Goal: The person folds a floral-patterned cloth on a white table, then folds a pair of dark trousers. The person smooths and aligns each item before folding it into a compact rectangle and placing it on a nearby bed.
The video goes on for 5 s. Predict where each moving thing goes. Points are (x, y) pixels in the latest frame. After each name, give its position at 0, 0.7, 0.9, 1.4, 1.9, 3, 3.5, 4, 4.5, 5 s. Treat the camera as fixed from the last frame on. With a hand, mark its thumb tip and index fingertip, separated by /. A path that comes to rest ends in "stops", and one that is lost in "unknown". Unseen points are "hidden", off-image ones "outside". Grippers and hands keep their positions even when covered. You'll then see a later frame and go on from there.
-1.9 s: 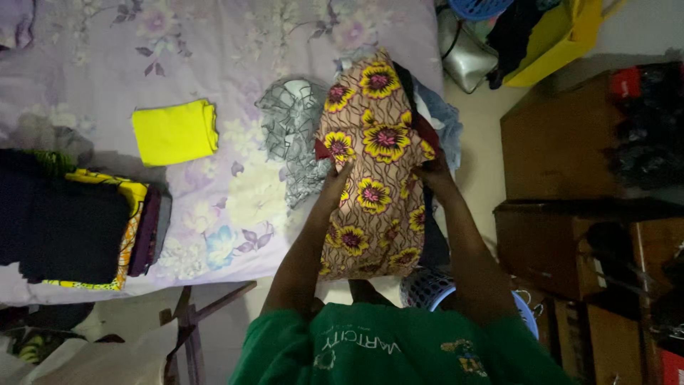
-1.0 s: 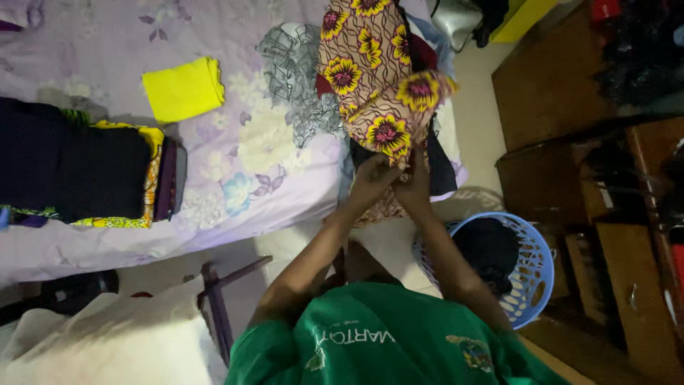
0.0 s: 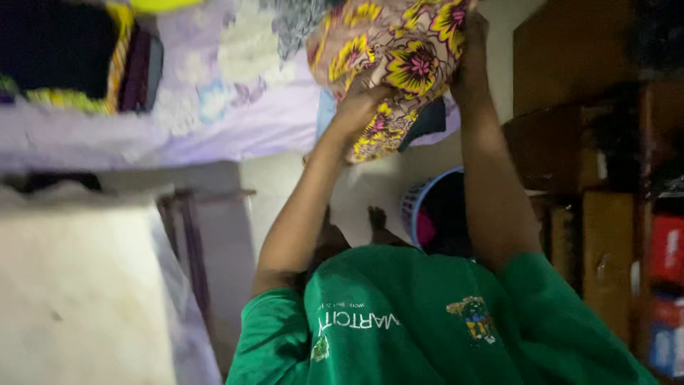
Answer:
pink garment with yellow flowers: (390, 66) (340, 68) (317, 83) (216, 144) (111, 306) (112, 374) outside (65, 363) (59, 342) (68, 349)
left hand: (393, 91)/(400, 76) (312, 100)/(304, 91) (297, 115)/(297, 101) (198, 203)/(180, 207) (95, 322)/(101, 287) outside outside outside outside outside
right hand: (449, 25)/(448, 22) (363, 128)/(350, 116) (346, 79)/(340, 73) (231, 151)/(216, 123) (199, 327)/(170, 347) (61, 349)/(55, 349) outside outside (88, 358)/(54, 356) (75, 352)/(53, 349)

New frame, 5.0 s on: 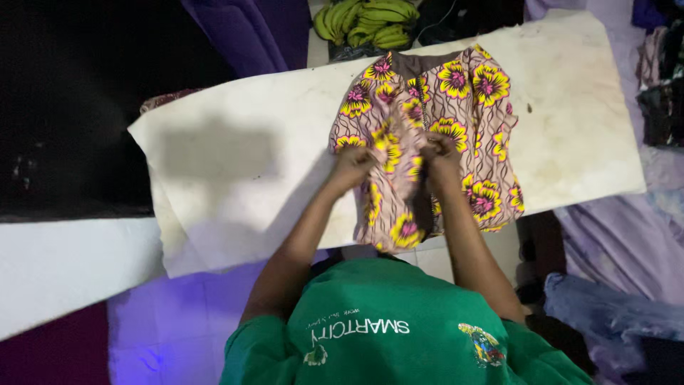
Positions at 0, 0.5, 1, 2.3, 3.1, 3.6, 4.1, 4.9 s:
pink garment with yellow flowers: (425, 144) (401, 152) (400, 156) (403, 165) (425, 178) (401, 167) (405, 158) (418, 150)
left hand: (378, 158)/(377, 154) (270, 93)/(261, 87) (350, 192)/(346, 189) (360, 203)/(347, 204) (232, 156)/(233, 145) (217, 157)/(229, 152) (199, 151)/(194, 145) (247, 147)/(226, 124)
right hand: (421, 148)/(427, 133) (413, 133)/(418, 128) (391, 197)/(403, 186) (412, 197)/(426, 184) (314, 181)/(324, 156) (271, 184)/(272, 154) (236, 168)/(225, 140) (284, 155)/(297, 126)

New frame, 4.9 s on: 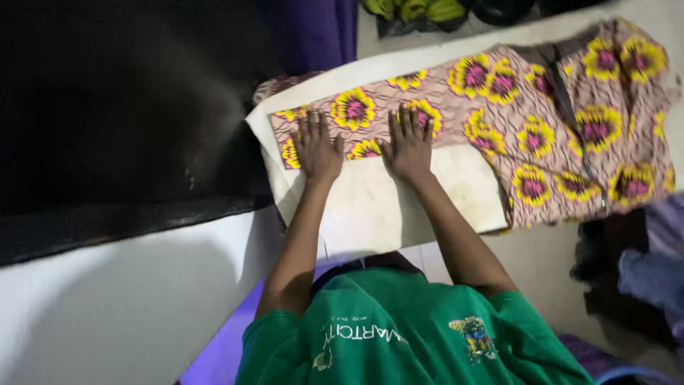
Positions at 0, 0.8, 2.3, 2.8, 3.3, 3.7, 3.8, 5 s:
pink garment with yellow flowers: (540, 134) (529, 163) (554, 172) (552, 150) (567, 137) (592, 130) (591, 132) (512, 126)
left hand: (342, 136)/(321, 113) (476, 157)/(466, 159) (553, 132)/(579, 112) (556, 89)/(559, 75) (644, 84)/(675, 57) (679, 22)/outside outside (653, 41)/(659, 34)
right hand: (380, 143)/(395, 113) (500, 230)/(505, 220) (574, 208)/(593, 202) (607, 177)/(612, 181) outside outside outside outside

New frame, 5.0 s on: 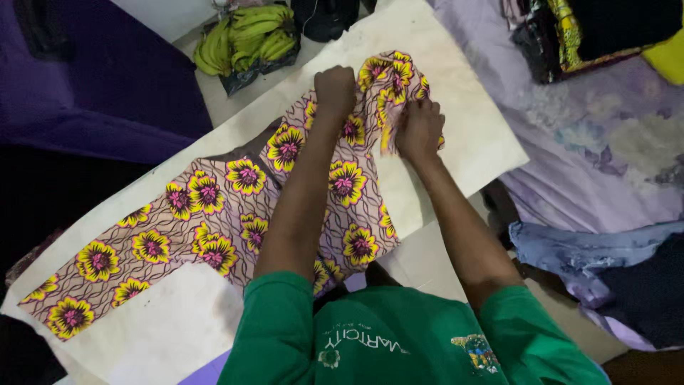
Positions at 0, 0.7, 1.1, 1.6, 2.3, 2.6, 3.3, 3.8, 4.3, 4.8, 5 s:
pink garment with yellow flowers: (267, 209) (302, 224) (307, 218) (280, 216) (281, 219) (265, 220) (271, 212) (272, 208) (276, 223) (270, 222) (276, 222)
left hand: (348, 85)/(348, 79) (321, 107)/(324, 104) (316, 139)/(307, 127) (356, 141)/(369, 121) (343, 151)/(323, 123) (305, 146)/(280, 127) (351, 148)/(364, 143) (355, 137)/(363, 133) (317, 164)/(302, 147) (300, 154)/(297, 145) (349, 191)/(343, 167)
right hand: (403, 115)/(411, 107) (383, 251)/(388, 248) (370, 199)/(384, 194) (380, 220)/(381, 211) (392, 219)/(402, 209) (344, 218)/(344, 196) (356, 211)/(364, 191) (378, 201)/(386, 201) (340, 245)/(346, 235) (337, 257)/(342, 250) (339, 255)/(355, 230)

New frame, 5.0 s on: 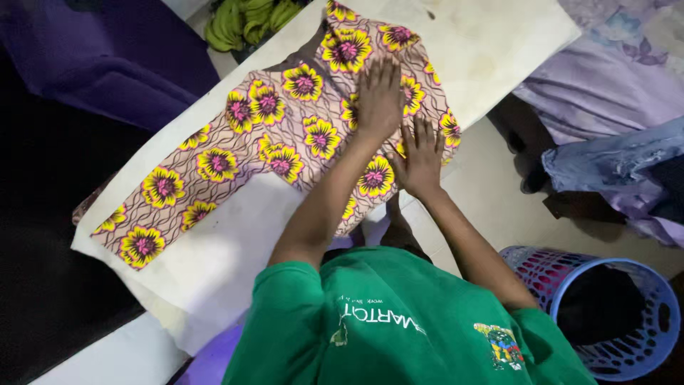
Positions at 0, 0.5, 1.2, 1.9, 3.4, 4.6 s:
pink garment with yellow flowers: (326, 128) (322, 135) (315, 135) (295, 127) (351, 135) (336, 123)
left hand: (397, 90)/(390, 65) (349, 126)/(334, 105) (211, 197)/(199, 195) (137, 189)/(127, 181) (273, 152)/(262, 129) (286, 128)/(273, 98)
right hand: (391, 156)/(406, 127) (381, 158)/(396, 132) (254, 199)/(239, 172) (158, 205)/(143, 170) (340, 201)/(340, 191) (343, 212)/(343, 208)

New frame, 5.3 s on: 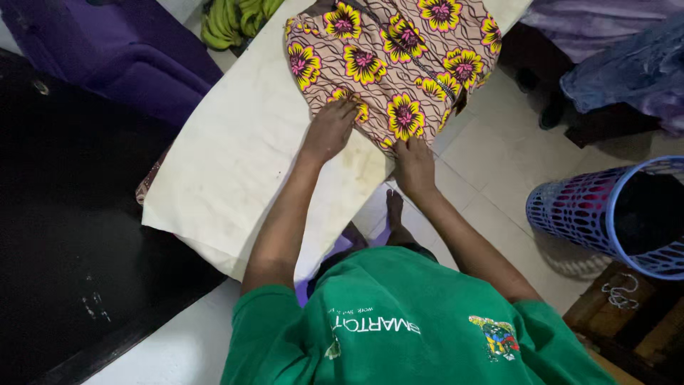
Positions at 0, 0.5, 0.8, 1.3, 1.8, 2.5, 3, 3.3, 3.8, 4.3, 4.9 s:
pink garment with yellow flowers: (393, 70) (409, 55) (413, 41) (411, 34) (409, 56) (394, 51) (382, 36) (377, 35) (363, 30) (361, 35) (383, 34)
left hand: (347, 125)/(355, 109) (337, 87)/(308, 74) (332, 57)/(328, 58) (325, 29)/(319, 34) outside outside outside outside outside outside (419, 64)/(393, 42)
right hand: (400, 158)/(399, 149) (393, 152)/(404, 130) (407, 143)/(411, 119) (441, 120)/(442, 114) (479, 77)/(470, 72) (471, 73)/(466, 77) (471, 60)/(474, 55) (418, 17)/(423, 1) (408, 13)/outside (410, 40)/(415, 5) (422, 55)/(428, 16)

